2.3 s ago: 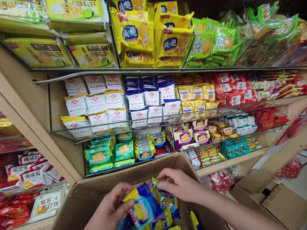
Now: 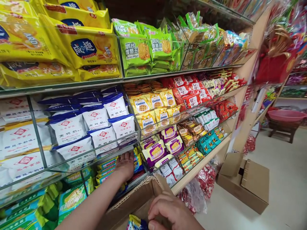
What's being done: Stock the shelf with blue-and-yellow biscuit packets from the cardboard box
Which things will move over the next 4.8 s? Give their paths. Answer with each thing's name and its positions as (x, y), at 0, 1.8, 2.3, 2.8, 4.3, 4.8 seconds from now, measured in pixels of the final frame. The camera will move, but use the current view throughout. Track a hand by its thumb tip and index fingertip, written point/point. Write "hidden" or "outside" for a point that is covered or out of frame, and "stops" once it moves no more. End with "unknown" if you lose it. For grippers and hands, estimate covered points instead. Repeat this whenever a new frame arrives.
blue-and-yellow biscuit packet: (136, 160) (119, 181) (119, 181) (119, 181) hidden hidden
blue-and-yellow biscuit packet: hidden hidden outside outside (126, 175) (126, 178)
right hand: (150, 226)/(150, 225) outside (111, 218)/outside outside (132, 194)/(135, 192) (135, 196)/(136, 195)

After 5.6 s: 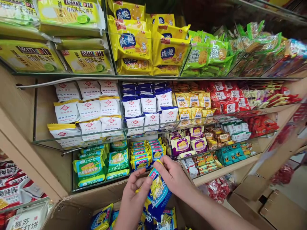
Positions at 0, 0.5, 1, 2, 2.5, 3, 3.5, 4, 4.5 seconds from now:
blue-and-yellow biscuit packet: (157, 190) (157, 187) (156, 155) (158, 157) (160, 157) (160, 157) (160, 157) (160, 157) hidden
blue-and-yellow biscuit packet: hidden hidden hidden hidden hidden hidden (171, 203) (165, 211) (158, 155)
left hand: (151, 178)/(148, 171) (158, 189)/(152, 170) (155, 160)/(147, 144) (151, 165)/(147, 146) unknown
right hand: (157, 164)/(162, 173) (162, 184)/(157, 166) (163, 153)/(160, 149) (160, 154)/(158, 149) (169, 201)/(170, 205) (168, 195)/(167, 198) (171, 168)/(174, 185) (164, 203)/(161, 193) (161, 155)/(160, 150)

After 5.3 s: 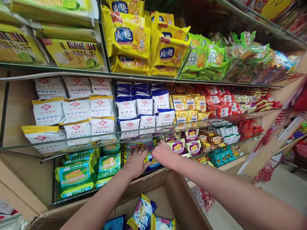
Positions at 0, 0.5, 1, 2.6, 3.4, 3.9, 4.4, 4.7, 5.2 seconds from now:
blue-and-yellow biscuit packet: (142, 213) (142, 213) (142, 213) (142, 213) (142, 213) (142, 213) (143, 220) (145, 216) (145, 212)
left hand: (151, 162)/(149, 148) (149, 163)/(146, 149) (148, 168)/(145, 148) (112, 207)/(119, 186) (118, 210)/(124, 186) (117, 213)/(123, 185) outside/(143, 210) (142, 226)/(141, 204) (133, 197)/(134, 190)
right hand: (157, 155)/(157, 157) (157, 155)/(158, 157) (159, 156)/(157, 156) (140, 138)/(139, 135) (135, 140)/(139, 131) (139, 142)/(141, 136) outside (153, 226)/(153, 218) (148, 181)/(151, 195)

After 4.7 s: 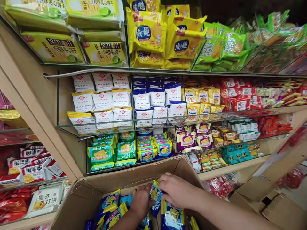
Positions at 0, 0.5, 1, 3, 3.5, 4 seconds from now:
blue-and-yellow biscuit packet: (155, 195) (157, 188) (153, 180) (144, 136) (145, 133) (145, 133)
left hand: (153, 202)/(152, 185) (147, 172)/(147, 168) (140, 163)/(144, 168) unknown
right hand: (163, 200)/(162, 194) (160, 161)/(162, 174) (157, 173)/(157, 166) (149, 133)/(149, 130) (162, 169)/(157, 164) (151, 166)/(150, 163)

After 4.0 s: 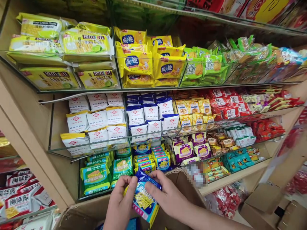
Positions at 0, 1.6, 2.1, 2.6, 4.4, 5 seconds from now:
blue-and-yellow biscuit packet: (144, 197) (142, 151) (141, 150) (141, 150) hidden hidden
blue-and-yellow biscuit packet: hidden hidden hidden (152, 215) (142, 153) (142, 154)
right hand: (148, 186)/(148, 182) (146, 150)/(148, 148) (150, 154)/(150, 148) (152, 196)/(151, 193) (145, 153)/(148, 147) (150, 149)/(152, 144)

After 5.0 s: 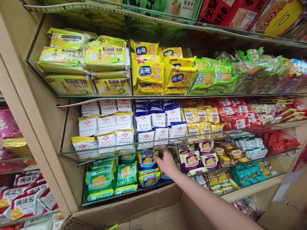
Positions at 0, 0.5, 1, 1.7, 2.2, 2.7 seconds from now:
blue-and-yellow biscuit packet: hidden (158, 229) (160, 215) (177, 181) (175, 155) (171, 150)
right hand: (156, 155)/(158, 150) (157, 196)/(160, 205) (163, 195)/(165, 198) (184, 187)/(181, 173) (202, 190)/(199, 185) (202, 192)/(199, 189)

